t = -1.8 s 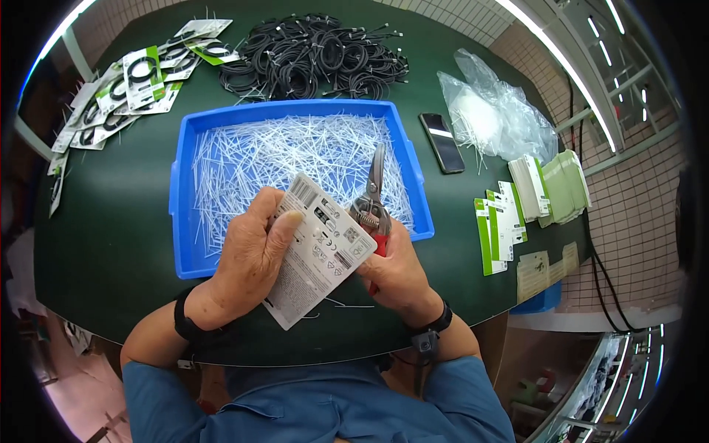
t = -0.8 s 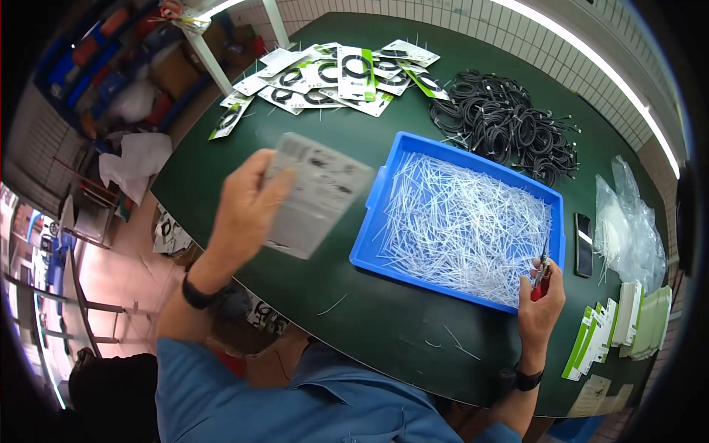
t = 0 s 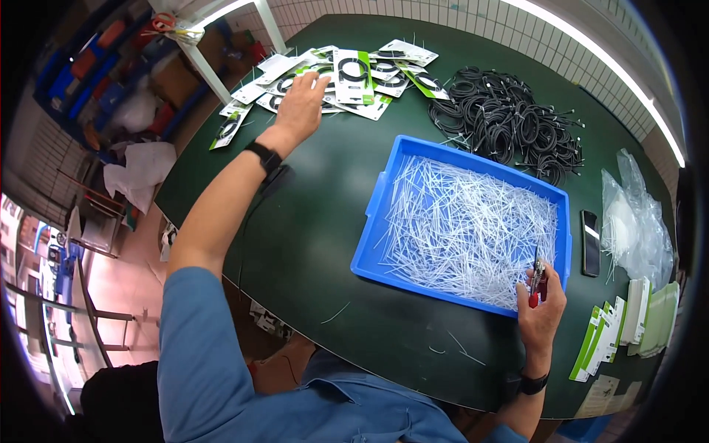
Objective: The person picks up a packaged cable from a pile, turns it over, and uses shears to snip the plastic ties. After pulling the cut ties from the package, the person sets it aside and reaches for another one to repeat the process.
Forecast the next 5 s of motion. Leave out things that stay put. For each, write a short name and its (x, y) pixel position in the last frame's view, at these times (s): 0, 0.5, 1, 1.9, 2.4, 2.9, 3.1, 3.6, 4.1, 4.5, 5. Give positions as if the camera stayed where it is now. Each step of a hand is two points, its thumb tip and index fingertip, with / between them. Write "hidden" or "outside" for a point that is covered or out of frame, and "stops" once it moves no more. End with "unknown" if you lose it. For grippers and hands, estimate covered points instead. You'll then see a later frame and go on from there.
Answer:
red-handled shears: (536, 277) (529, 285) (546, 283) (500, 279) (494, 278) (492, 281) (486, 289) (480, 292) (478, 294) (470, 287) (465, 291)
packaged cable: (352, 76) (344, 82) (339, 95) (469, 238) (459, 242) (457, 246) (450, 227) (450, 223) (450, 225) (461, 238) (458, 241)
left hand: (317, 102)/(326, 79) (332, 95)/(351, 81) (336, 109)/(337, 91) (469, 217)/(477, 207) (465, 228)/(472, 216) (466, 226)/(474, 220) (457, 205)/(467, 203) (449, 198)/(461, 194) (452, 202)/(462, 197) (462, 218)/(472, 212) (459, 221)/(470, 215)
right hand: (520, 289)/(539, 263) (515, 295)/(533, 268) (525, 298)/(545, 264) (487, 306)/(519, 263) (486, 304)/(512, 266) (486, 306)/(506, 266) (484, 313)/(503, 271) (477, 318)/(496, 273) (471, 321)/(492, 278) (464, 315)/(488, 268) (458, 318)/(478, 274)

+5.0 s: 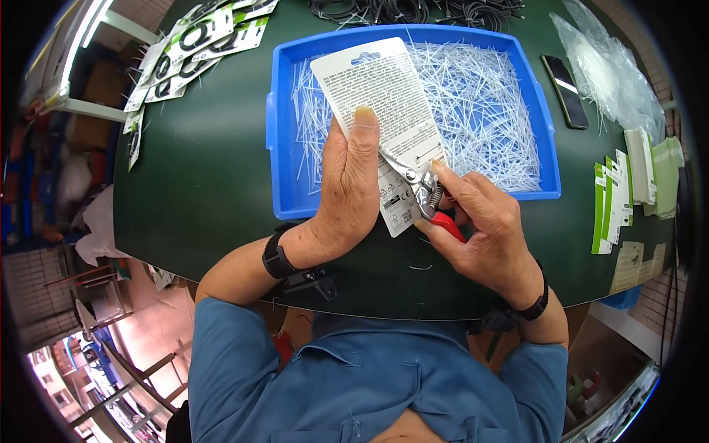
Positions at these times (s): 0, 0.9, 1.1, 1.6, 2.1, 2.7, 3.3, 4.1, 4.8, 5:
red-handled shears: (423, 189) (503, 156) (439, 186) (392, 224) (386, 230) (428, 202) (427, 218) (371, 182) (498, 131) (517, 124)
packaged cable: (382, 131) (388, 87) (252, 120) (264, 138) (248, 142) (268, 143) (344, 163) (260, 126) (221, 111) (150, 199)
left hand: (363, 106)/(388, 93) (353, 67)/(375, 68) (279, 61)/(307, 96) (319, 56)/(327, 134) (301, 53)/(314, 141) (275, 86)/(325, 134) (347, 141)/(374, 139) (306, 127)/(301, 117) (188, 107)/(214, 96) (126, 225)/(129, 189)
right hand: (431, 225)/(430, 164) (481, 193)/(510, 126) (448, 226)/(450, 152) (414, 256)/(405, 192) (412, 266)/(398, 200) (425, 233)/(428, 176) (396, 229)/(426, 186) (349, 208)/(364, 187) (478, 130)/(477, 100) (518, 129)/(529, 115)

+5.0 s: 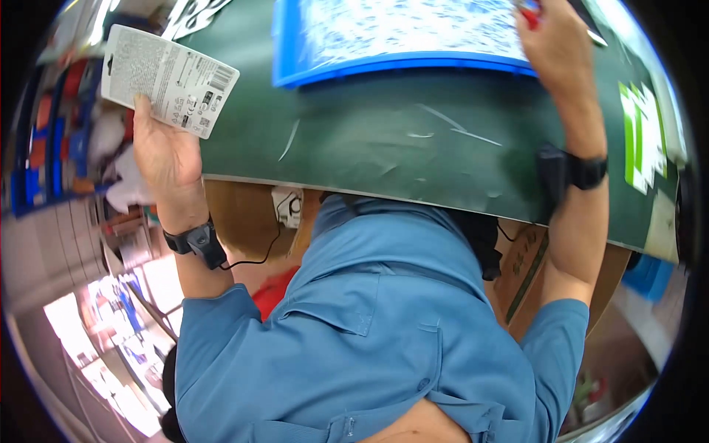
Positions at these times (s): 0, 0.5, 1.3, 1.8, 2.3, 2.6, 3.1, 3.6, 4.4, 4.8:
red-handled shears: (528, 11) outside outside (524, 20) outside outside outside (514, 11) (635, 100) (635, 107)
packaged cable: (168, 81) (204, 243) (275, 218) (274, 218) (274, 218) (274, 218) (274, 218) (274, 218) hidden hidden
left hand: (142, 99)/(151, 76) (205, 238)/(205, 235) (307, 226)/(303, 227) (334, 298)/(334, 299) (263, 148)/(255, 137) (390, 164)/(357, 116) (438, 136)/(424, 80) (187, 23)/(196, 21) outside (203, 2)/outside
right hand: (530, 16)/(538, 3) outside (504, 2)/outside (502, 17)/outside outside (511, 13)/outside (504, 11)/outside (509, 25)/outside (622, 86)/(626, 80) (622, 93)/(626, 85)

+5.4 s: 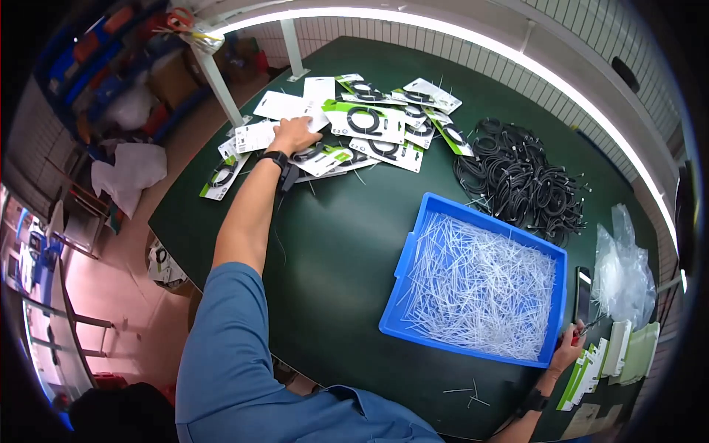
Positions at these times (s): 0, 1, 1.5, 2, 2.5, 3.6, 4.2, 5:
red-handled shears: (580, 331) (574, 328) (569, 331) (566, 328) (573, 313) (592, 315) (538, 329) (512, 331)
packaged cable: hidden hidden hidden hidden hidden (267, 235) (493, 308) (496, 312)
packaged cable: (363, 120) (369, 211) stops
packaged cable: (451, 133) (451, 133) (435, 131) (422, 159) (432, 168) stops
packaged cable: (432, 95) (432, 95) (431, 91) (430, 117) stops
left hand: (318, 137)/(309, 119) (437, 106)/(428, 76) (448, 121)/(442, 106) (439, 145)/(419, 129) (396, 153)/(389, 134) (272, 257)/(257, 238) (500, 276)/(508, 267) (501, 299)/(504, 281)
right hand: (571, 326)/(577, 319) (561, 324)/(569, 316) (556, 329)/(564, 319) (555, 324)/(564, 314) (559, 313)/(567, 305) (580, 308)/(589, 299) (525, 348)/(553, 308) (501, 353)/(532, 321)

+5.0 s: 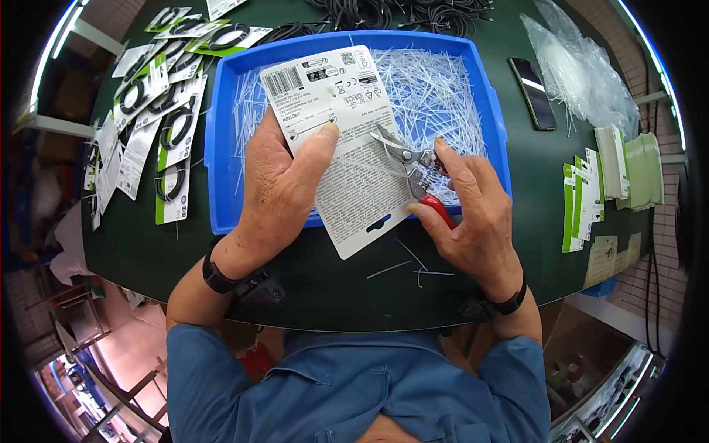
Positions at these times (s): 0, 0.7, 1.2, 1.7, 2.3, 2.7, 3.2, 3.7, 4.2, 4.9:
red-handled shears: (414, 167) (416, 173) (417, 169) (420, 169) (419, 175) (404, 200) (388, 205) (405, 190) (434, 185) (373, 218)
packaged cable: (341, 150) (349, 151) (366, 184) (371, 192) (375, 199) (352, 177) (356, 169) (352, 151) (261, 147) (270, 188)
left hand: (329, 126)/(335, 99) (342, 145)/(349, 119) (357, 159)/(373, 138) (365, 172)/(384, 148) (369, 172)/(387, 153) (330, 125)/(353, 117) (330, 121)/(347, 107) (348, 115)/(350, 96) (265, 89)/(305, 97) (314, 114)/(317, 178)
right hand: (418, 205)/(439, 141) (419, 210)/(433, 148) (419, 208)/(433, 144) (418, 211)/(434, 145) (426, 211)/(432, 151) (414, 240)/(417, 171) (401, 241)/(401, 176) (413, 229)/(422, 162) (428, 233)/(449, 149) (387, 265)/(399, 187)

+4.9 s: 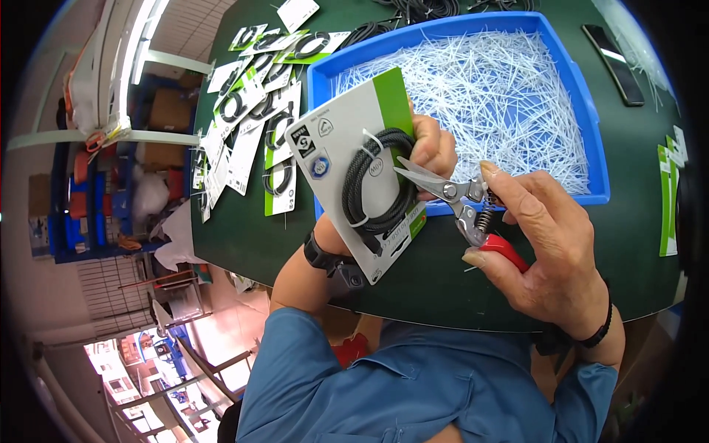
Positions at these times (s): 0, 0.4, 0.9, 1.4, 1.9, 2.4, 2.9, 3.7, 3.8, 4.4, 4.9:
red-handled shears: (463, 203) (455, 207) (541, 189) (573, 149) (595, 159) (601, 135) (577, 128) (569, 140) (568, 141) (527, 167) (504, 153)
packaged cable: (363, 175) (370, 179) (399, 184) (489, 216) (498, 216) (330, 259) hidden hidden hidden hidden hidden
packaged cable: (281, 128) (281, 128) (281, 128) (281, 128) (281, 128) (281, 128) (281, 128) (291, 111) (284, 118) (355, 120) (416, 117)
left hand: (397, 104)/(407, 164) (409, 136)/(419, 167) (424, 128)/(432, 170) (463, 133)/(470, 175) (506, 155)/(474, 165) (309, 217)/(304, 232) (241, 257)/(242, 264) (303, 131)/(281, 111) (294, 131)/(273, 117) (308, 99)/(329, 80) (407, 113)/(404, 76)
right hand: (478, 254)/(483, 168) (476, 254)/(481, 170) (510, 223)/(529, 145) (506, 220)/(517, 167) (538, 209)/(541, 164) (567, 169)/(566, 125) (554, 148)/(559, 113) (547, 167)/(552, 111) (551, 164)/(552, 105) (519, 209)/(533, 122) (512, 193)/(519, 117)

